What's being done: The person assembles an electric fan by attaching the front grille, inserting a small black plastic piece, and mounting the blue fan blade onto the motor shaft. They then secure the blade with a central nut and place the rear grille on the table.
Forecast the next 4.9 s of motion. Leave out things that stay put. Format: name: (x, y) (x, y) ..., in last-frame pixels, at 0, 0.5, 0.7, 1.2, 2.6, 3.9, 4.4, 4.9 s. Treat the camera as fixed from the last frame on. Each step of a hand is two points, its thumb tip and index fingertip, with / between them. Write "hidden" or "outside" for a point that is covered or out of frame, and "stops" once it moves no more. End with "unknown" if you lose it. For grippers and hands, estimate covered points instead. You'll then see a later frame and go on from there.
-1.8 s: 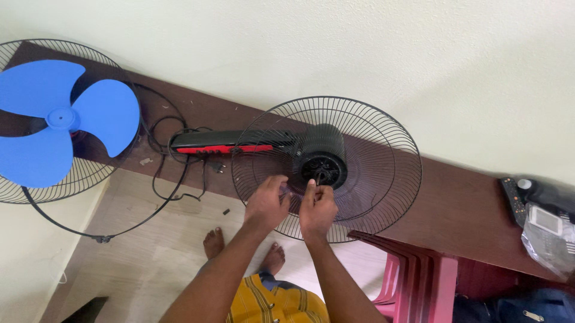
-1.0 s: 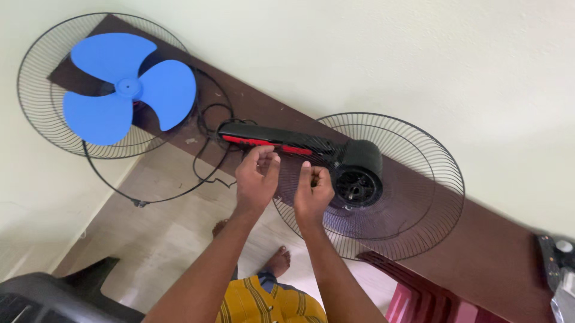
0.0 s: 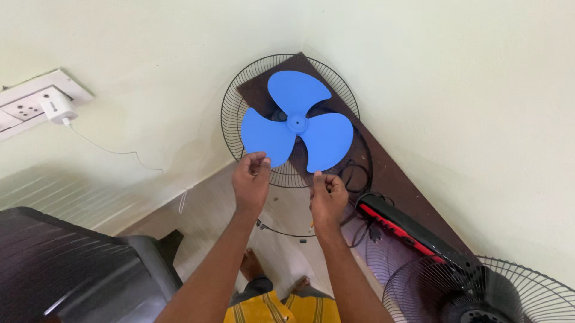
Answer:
blue three-bladed fan blade: (297, 123) (297, 123) (301, 120) (308, 117) (333, 154) (335, 171) (366, 206) (385, 251)
small orange screwdriver: (313, 223) (305, 204) (307, 197) hidden hidden (322, 215) hidden hidden
left hand: (267, 160)/(264, 156) (270, 153)/(264, 155) (267, 150)/(266, 156) (266, 147)/(273, 147) (268, 122)/(277, 133) (311, 150)/(309, 145) (344, 198)/(347, 190) (364, 235)/(369, 227)
right hand: (318, 174)/(317, 182) (302, 164)/(301, 168) (300, 158)/(299, 164) (331, 149)/(332, 157) (332, 150)/(350, 161) (339, 174)/(338, 183) (373, 210)/(368, 217) (391, 259)/(385, 262)

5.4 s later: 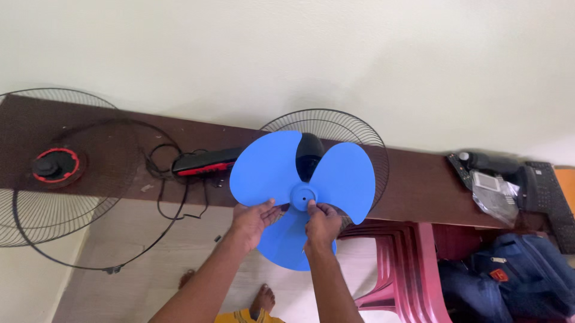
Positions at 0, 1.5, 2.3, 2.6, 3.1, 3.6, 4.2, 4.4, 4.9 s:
blue three-bladed fan blade: (304, 197) (316, 191) (315, 195) (314, 195) (314, 196) (313, 193) (313, 189) (313, 189) (306, 184)
left hand: (273, 199)/(274, 195) (301, 198)/(294, 192) (303, 203)/(288, 199) (304, 202)/(291, 196) (306, 203)/(289, 198) (304, 200)/(294, 199) (302, 193)/(293, 191) (302, 192)/(294, 191) (299, 190)/(280, 185)
right hand: (311, 200)/(313, 204) (320, 196)/(326, 192) (314, 203)/(322, 200) (314, 203)/(321, 200) (314, 202)/(319, 200) (312, 200)/(318, 197) (312, 195)/(321, 195) (311, 194)/(319, 192) (304, 188)/(308, 187)

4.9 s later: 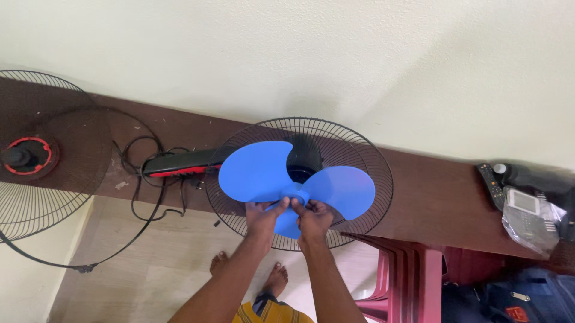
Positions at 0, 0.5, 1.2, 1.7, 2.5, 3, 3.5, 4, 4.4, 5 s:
blue three-bladed fan blade: (295, 195) (291, 177) (292, 170) (295, 170) (286, 162) (291, 167) (293, 165) (291, 166) (292, 170) (295, 172)
black and red fan body with attached wire grille: (296, 166) (293, 154) (292, 152) (297, 157) (288, 156) (291, 169) (292, 167) (293, 168) (291, 177) (293, 179)
small orange screwdriver: hidden hidden hidden (332, 254) (341, 262) (357, 273) (363, 257) (369, 241) (374, 247) hidden
small metal screw: hidden hidden (287, 181) (291, 178) (280, 166) (286, 169) (289, 166) (291, 166) (293, 167) (296, 169)
left hand: (286, 200)/(267, 192) (285, 182)/(261, 180) (297, 180)/(290, 180) (299, 177)/(293, 180) (288, 169)/(281, 169) (294, 171)/(285, 170) (292, 167)/(290, 163) (291, 164)/(285, 166) (293, 166)/(287, 169) (300, 172)/(296, 164)
right hand: (292, 199)/(297, 198) (289, 181)/(306, 198) (314, 185)/(320, 191) (343, 204)/(336, 216) (333, 228)/(326, 231) (337, 243)/(338, 246) (355, 211)/(336, 233) (369, 187)/(362, 200) (377, 193)/(365, 201) (377, 173)/(383, 173)

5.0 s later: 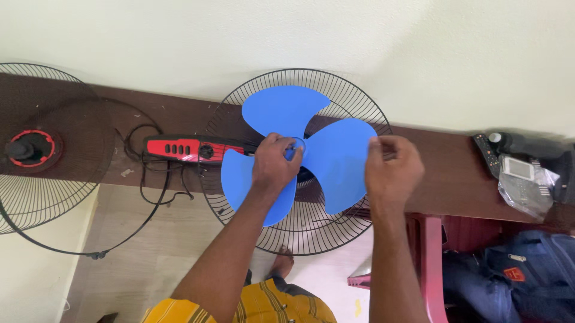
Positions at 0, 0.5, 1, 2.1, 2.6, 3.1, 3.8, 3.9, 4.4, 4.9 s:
blue three-bladed fan blade: (294, 151) (294, 155) (304, 157) (311, 164) (307, 161) (311, 160) (312, 165) (311, 164) (311, 158) (305, 159)
black and red fan body with attached wire grille: (292, 160) (301, 169) stops
small metal screw: (295, 148) (294, 152) (303, 158) (311, 161) (307, 160) hidden hidden hidden hidden hidden
left hand: (299, 150)/(294, 142) (292, 157)/(295, 147) (304, 158)/(302, 153) (312, 167)/(311, 159) (308, 163)/(309, 154) (312, 175)/(310, 142) (312, 177)/(318, 139) (315, 172)/(319, 135) (312, 169)/(317, 135) (307, 166)/(302, 148)
right hand: (375, 143)/(381, 144) (301, 157)/(302, 149) (311, 159)/(316, 148) (317, 156)/(316, 145) (309, 163)/(312, 152) (312, 160)/(316, 153) (315, 163)/(312, 157) (315, 163)/(313, 158) (311, 162)/(315, 157) (310, 160)/(314, 160)

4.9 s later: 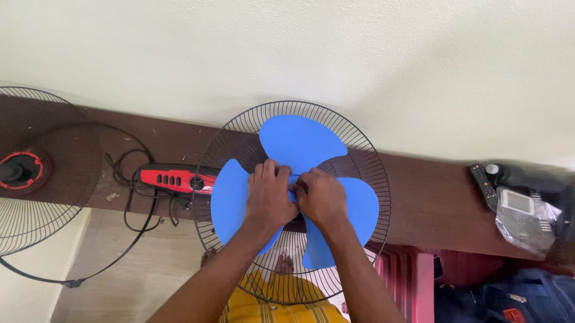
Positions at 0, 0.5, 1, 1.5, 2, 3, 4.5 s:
small metal screw: hidden hidden hidden (294, 188) (301, 186) (306, 186) hidden
left hand: (294, 193)/(289, 174) (293, 199)/(298, 168) (296, 205)/(289, 171) (294, 202)/(297, 181) (301, 201)/(298, 172) (301, 191)/(294, 187) (301, 187)/(295, 185)
right hand: (297, 187)/(301, 188) (296, 186)/(300, 184) (299, 187)/(298, 185) (296, 190)/(298, 183) (305, 189)/(306, 174) (316, 189)/(317, 187) (305, 195)/(314, 201)

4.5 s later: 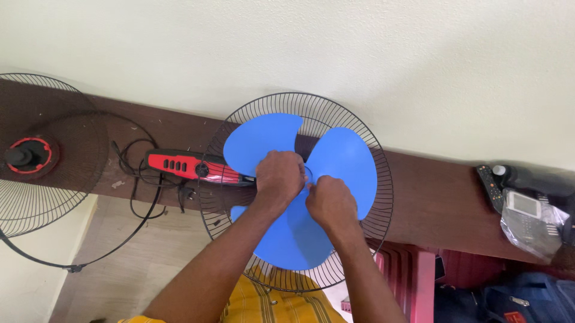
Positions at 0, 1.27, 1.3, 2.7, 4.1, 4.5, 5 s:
left hand: (306, 179)/(300, 177) (302, 180)/(300, 174) (301, 181)/(299, 175) (296, 176)/(301, 168) (298, 174)/(300, 162) (297, 175)/(299, 159) (297, 172)/(298, 168)
right hand: (310, 187)/(319, 193) (308, 182)/(313, 173) (309, 177)/(313, 164) (303, 180)/(311, 168) (305, 184)/(314, 178) (280, 202)/(277, 209) (295, 198)/(305, 197)

